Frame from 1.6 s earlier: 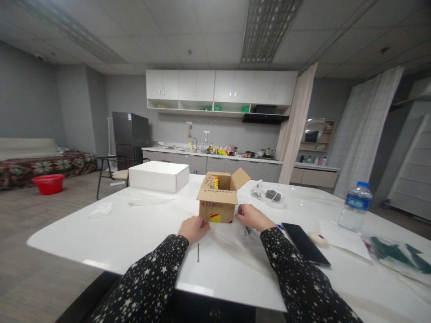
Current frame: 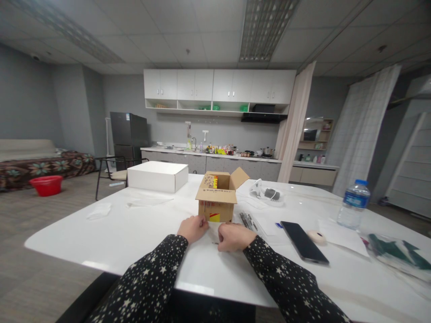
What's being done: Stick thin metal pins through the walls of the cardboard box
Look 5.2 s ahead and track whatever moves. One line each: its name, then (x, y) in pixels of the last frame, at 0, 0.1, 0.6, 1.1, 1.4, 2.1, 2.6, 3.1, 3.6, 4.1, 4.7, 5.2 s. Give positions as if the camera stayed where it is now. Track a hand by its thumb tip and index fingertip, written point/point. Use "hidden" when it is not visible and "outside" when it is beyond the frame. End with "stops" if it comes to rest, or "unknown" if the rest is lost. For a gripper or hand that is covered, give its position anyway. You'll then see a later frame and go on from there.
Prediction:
thin metal pin: (215, 242) (215, 242) (213, 238) (216, 230) (215, 226) (210, 228) (231, 200) (243, 188) (241, 187) (240, 187) hidden hidden
right hand: (222, 247)/(222, 244) (221, 247)/(222, 245) (218, 237)/(218, 237) (216, 227)/(216, 227) (217, 232)/(214, 232) (211, 230)/(207, 230) (227, 203)/(224, 200) (241, 189)/(240, 185) (240, 189)/(238, 185) (239, 187)/(239, 185) (231, 193)/(233, 182) (229, 196)/(232, 182)

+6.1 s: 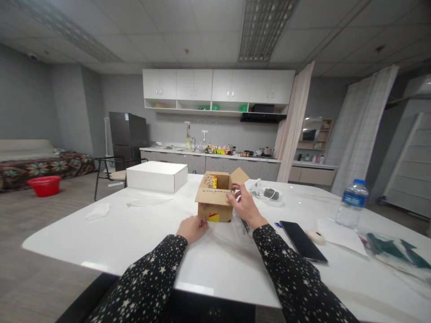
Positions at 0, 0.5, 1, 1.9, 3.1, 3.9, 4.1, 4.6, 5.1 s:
left hand: (204, 224)/(202, 227) (204, 223)/(202, 228) (204, 224)/(202, 227) (200, 206)/(197, 208) (203, 198)/(204, 193) (204, 201)/(204, 198) (200, 197)/(201, 194) (214, 192)/(216, 188) (210, 194)/(214, 193)
right hand: (229, 195)/(231, 185) (228, 195)/(229, 190) stops

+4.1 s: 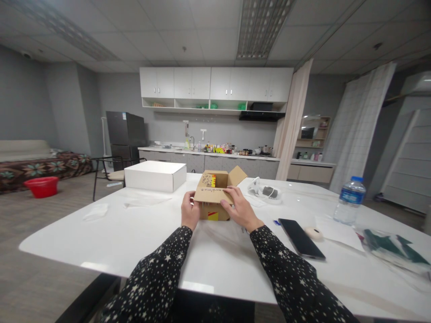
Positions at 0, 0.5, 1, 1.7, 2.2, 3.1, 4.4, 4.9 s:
left hand: (196, 197)/(197, 194) (210, 191)/(212, 187) (206, 194)/(210, 192) (207, 190)/(210, 190) (203, 188)/(205, 199) (194, 197)/(197, 196) stops

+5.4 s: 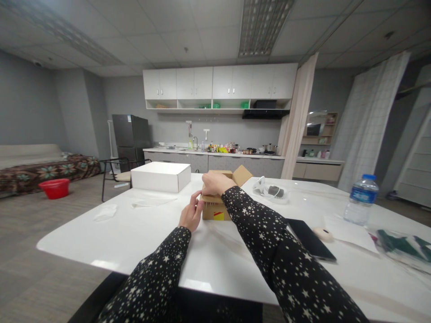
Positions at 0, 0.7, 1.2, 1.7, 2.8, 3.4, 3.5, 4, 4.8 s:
thin metal pin: hidden hidden hidden hidden (207, 181) (206, 175) (205, 175) (199, 195) (198, 228)
right hand: (203, 191)/(206, 185) (205, 193)/(206, 187) (205, 192)/(205, 186) (206, 190)/(205, 186) (213, 179)/(206, 173) (206, 169)/(205, 167) (205, 168)/(205, 166) (204, 195)/(204, 193) (197, 248)/(200, 248)

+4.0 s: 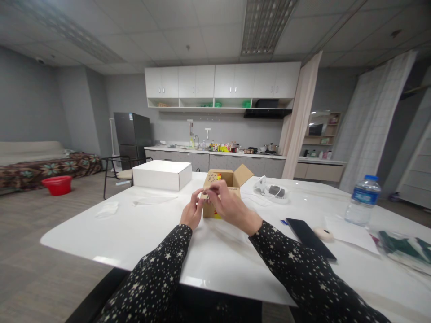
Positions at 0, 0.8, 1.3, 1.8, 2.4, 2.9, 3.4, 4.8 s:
thin metal pin: (205, 192) (203, 224) (202, 240) (203, 238) (205, 234) stops
right hand: (209, 192)/(209, 190) (200, 245)/(203, 245) (202, 243)/(203, 243) (202, 242)/(202, 240) (203, 242)/(202, 238) (206, 231)/(203, 232) (213, 211)/(208, 212) (205, 195)/(200, 193)

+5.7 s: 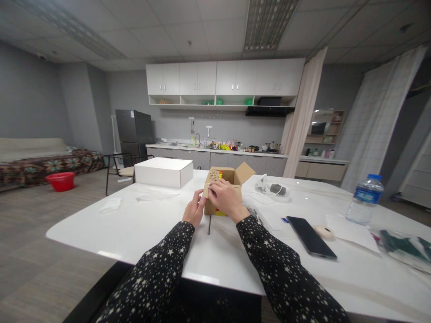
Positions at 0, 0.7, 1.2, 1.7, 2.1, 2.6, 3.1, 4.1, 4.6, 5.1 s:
right hand: (210, 190)/(209, 194) (212, 187)/(211, 189) stops

